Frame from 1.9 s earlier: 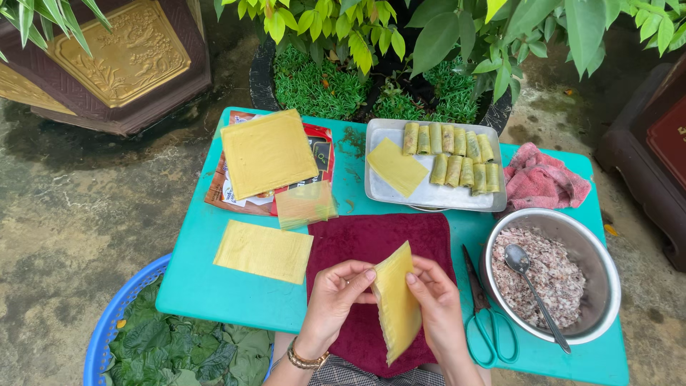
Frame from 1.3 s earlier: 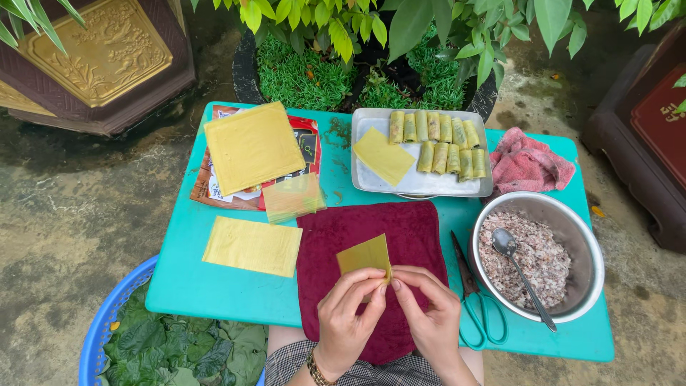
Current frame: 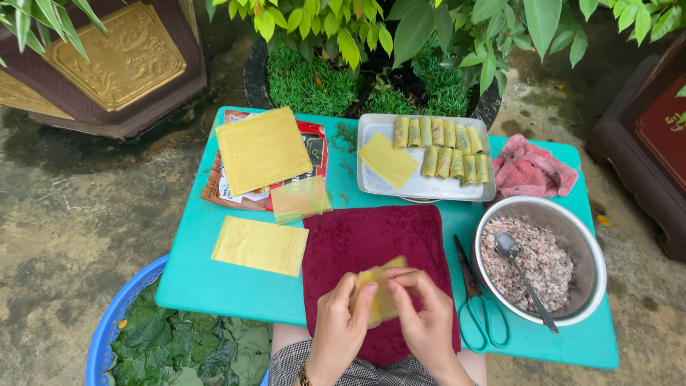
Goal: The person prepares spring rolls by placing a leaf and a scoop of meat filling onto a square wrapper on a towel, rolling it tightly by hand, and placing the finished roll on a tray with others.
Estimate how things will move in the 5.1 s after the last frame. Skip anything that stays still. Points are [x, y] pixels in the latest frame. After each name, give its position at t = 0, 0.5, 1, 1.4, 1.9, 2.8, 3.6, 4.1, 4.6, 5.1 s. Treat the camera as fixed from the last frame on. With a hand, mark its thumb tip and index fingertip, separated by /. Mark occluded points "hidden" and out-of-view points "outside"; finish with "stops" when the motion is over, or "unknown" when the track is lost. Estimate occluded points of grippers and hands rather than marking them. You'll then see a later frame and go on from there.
stack of long yellow wrappers: [377, 293] [345, 269] [275, 268] [255, 205] [247, 165] [253, 163] stops
long translucent wrapper strip: hidden [437, 258] [437, 256] [404, 288] [357, 267] [361, 268] [366, 276] stops
thin stack of short yellow wrappers: [300, 199] [300, 199] [300, 199] [300, 199] [300, 199] [299, 188] [357, 232] [353, 244] [368, 247] [363, 268]
left hand: [373, 283]/[365, 291] [299, 260]/[298, 269] [224, 268]/[224, 279] [232, 171]/[231, 178] [264, 132]/[253, 124] [311, 210]/[307, 206] [353, 263]/[352, 256] [365, 278]/[364, 270] [374, 279]/[363, 264] [338, 262]/[346, 262]
right hand: [393, 285]/[392, 282] [484, 255]/[478, 256] [515, 238]/[509, 241] [411, 264]/[416, 270] [368, 229]/[369, 230] [362, 238]/[360, 235] [372, 263]/[372, 244] [384, 265]/[379, 262] [376, 276]/[371, 269] [401, 264]/[396, 266]

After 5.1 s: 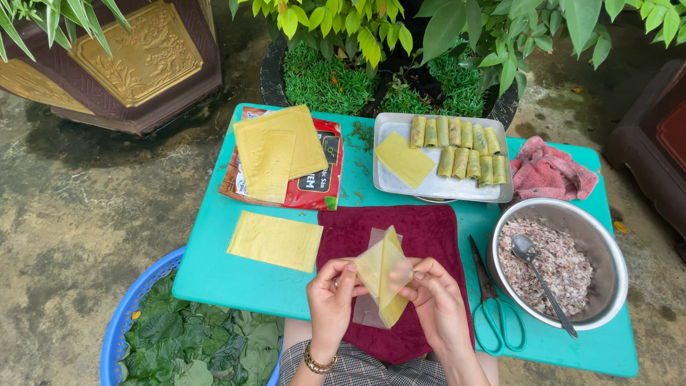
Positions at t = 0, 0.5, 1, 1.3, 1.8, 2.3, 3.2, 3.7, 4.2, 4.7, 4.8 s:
long translucent wrapper strip: [370, 306] [370, 306] [370, 306] [370, 306] [370, 306] [370, 306] [388, 278] [413, 327] [396, 287] [403, 303] [403, 303]
thin stack of short yellow wrappers: [381, 273] [384, 278] [352, 261] [279, 209] [279, 182] stops
short translucent wrapper sheet: hidden hidden [420, 256] [445, 246] [385, 242] [387, 242] [392, 247] [398, 273] [390, 245] [399, 254] [399, 254]
left hand: [356, 266]/[363, 267] [382, 292]/[372, 273] [324, 258]/[320, 266] [263, 204]/[262, 210] [369, 238]/[374, 231] [375, 235]/[363, 212] [386, 251]/[379, 250] [388, 283]/[385, 270] [373, 252]/[366, 241] [309, 282]/[293, 261] [246, 291]/[234, 284]
right hand: [419, 271]/[414, 273] [395, 278]/[396, 278] [450, 254]/[447, 255] [472, 248]/[470, 246] [414, 243]/[414, 241] [412, 254]/[415, 256] [403, 249]/[409, 239] [414, 291]/[413, 283] [399, 258]/[400, 259] [388, 268]/[389, 256] [373, 271]/[372, 263]

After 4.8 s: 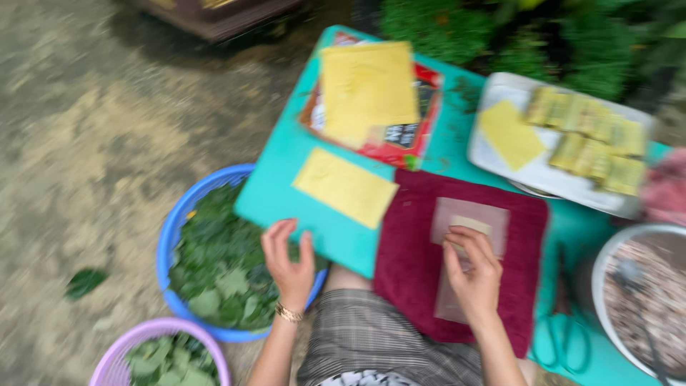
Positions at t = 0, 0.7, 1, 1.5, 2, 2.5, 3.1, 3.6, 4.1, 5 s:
heart-shaped green leaf: hidden [290, 287] [281, 276] [274, 260] [429, 303] [451, 324] [469, 282] [480, 292] [473, 337] [469, 271]
left hand: [306, 235]/[295, 225] [280, 277]/[272, 270] [258, 274]/[256, 273] [243, 264]/[240, 262] [402, 276]/[403, 268] [445, 288]/[439, 285] [450, 196]/[452, 171] [498, 306]/[505, 280] [478, 334]/[478, 317] [474, 244]/[467, 239]
right hand: [446, 246]/[447, 236] [368, 260]/[366, 252] [352, 253]/[350, 246] [328, 272]/[324, 262] [414, 275]/[412, 264] [449, 293]/[445, 280] [489, 259]/[485, 248] [507, 309]/[515, 264] [484, 337]/[489, 310] [501, 252]/[497, 260]

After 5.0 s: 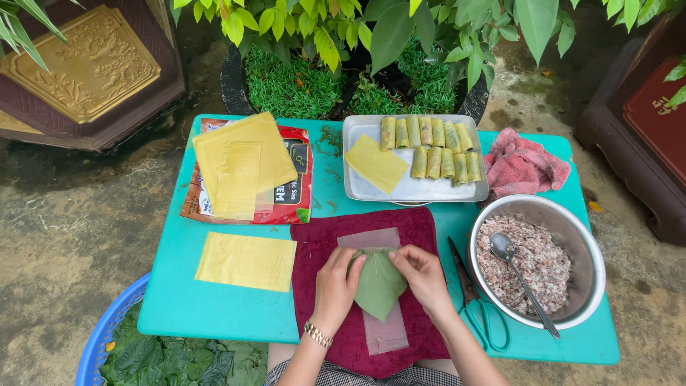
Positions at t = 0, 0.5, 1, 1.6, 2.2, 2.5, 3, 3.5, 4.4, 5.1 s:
heart-shaped green leaf: [377, 282] [375, 257] [375, 249] stops
metal spoon: [521, 279] [521, 279] [521, 279] [517, 271] [528, 241] [532, 253] [554, 242] [531, 256] [520, 281] [517, 276]
left hand: [362, 258]/[357, 255] [361, 231]/[356, 228] [397, 272]/[387, 238] [395, 273]/[400, 245] [478, 274]/[464, 240] [480, 274]/[467, 240] [481, 271]/[477, 254] [483, 269]/[478, 255] [486, 270]/[481, 256] [488, 270]/[483, 258]
right hand: [391, 257]/[390, 265] [384, 224]/[391, 227] [384, 223]/[389, 223] [494, 286]/[501, 278] [544, 247]/[542, 242] [563, 255]/[555, 251] [566, 243]/[567, 236] [545, 277]/[544, 265] [535, 297]/[534, 288] [530, 286]/[533, 279]

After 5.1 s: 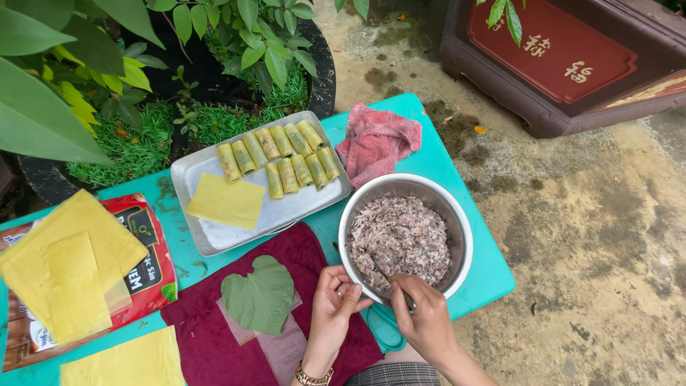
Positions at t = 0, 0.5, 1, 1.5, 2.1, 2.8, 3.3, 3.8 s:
metal spoon: [388, 279] [423, 251] [288, 300] [265, 319] [282, 331] [295, 285] [296, 314] [310, 306]
scoop of minced meat filling: [364, 263] [372, 245] [253, 291] [227, 310] [227, 315] [251, 307] [242, 299] [243, 308]
left hand: [359, 285]/[353, 272] [339, 300]/[338, 282] [279, 351]/[268, 325] [208, 320]/[212, 303] [253, 342]/[209, 293] [256, 344]/[207, 294] [257, 344]/[207, 293] [258, 353]/[205, 296]
right hand: [396, 290]/[396, 283] [456, 251]/[439, 250] [304, 328]/[295, 314] [272, 350]/[257, 340] [290, 351]/[283, 342] [308, 285]/[301, 282] [312, 328]/[309, 319] [319, 313]/[314, 306]

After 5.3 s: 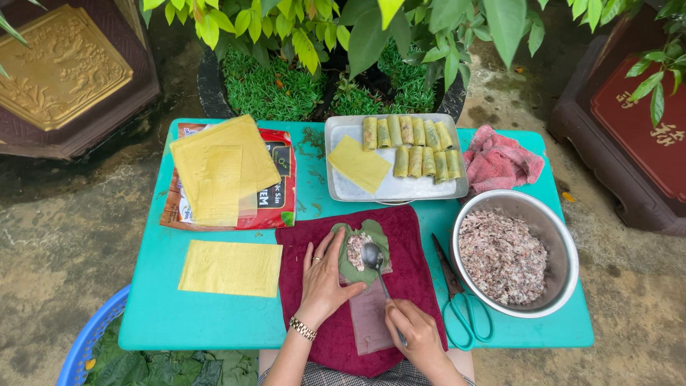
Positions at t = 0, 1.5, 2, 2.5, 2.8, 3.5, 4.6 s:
metal spoon: [385, 287] [511, 277] stops
left hand: [364, 289]/[340, 227] [327, 252]/[315, 250] [335, 251]/[328, 249] [341, 248]/[330, 254] [345, 243]/[337, 244] [352, 248]/[351, 233] [355, 257]/[364, 236]
right hand: [389, 313]/[391, 310] [380, 237]/[391, 237] [382, 228]/[387, 228] [376, 238]/[383, 232] [377, 241]/[381, 236] [372, 238]/[365, 229] [369, 224]/[367, 213]

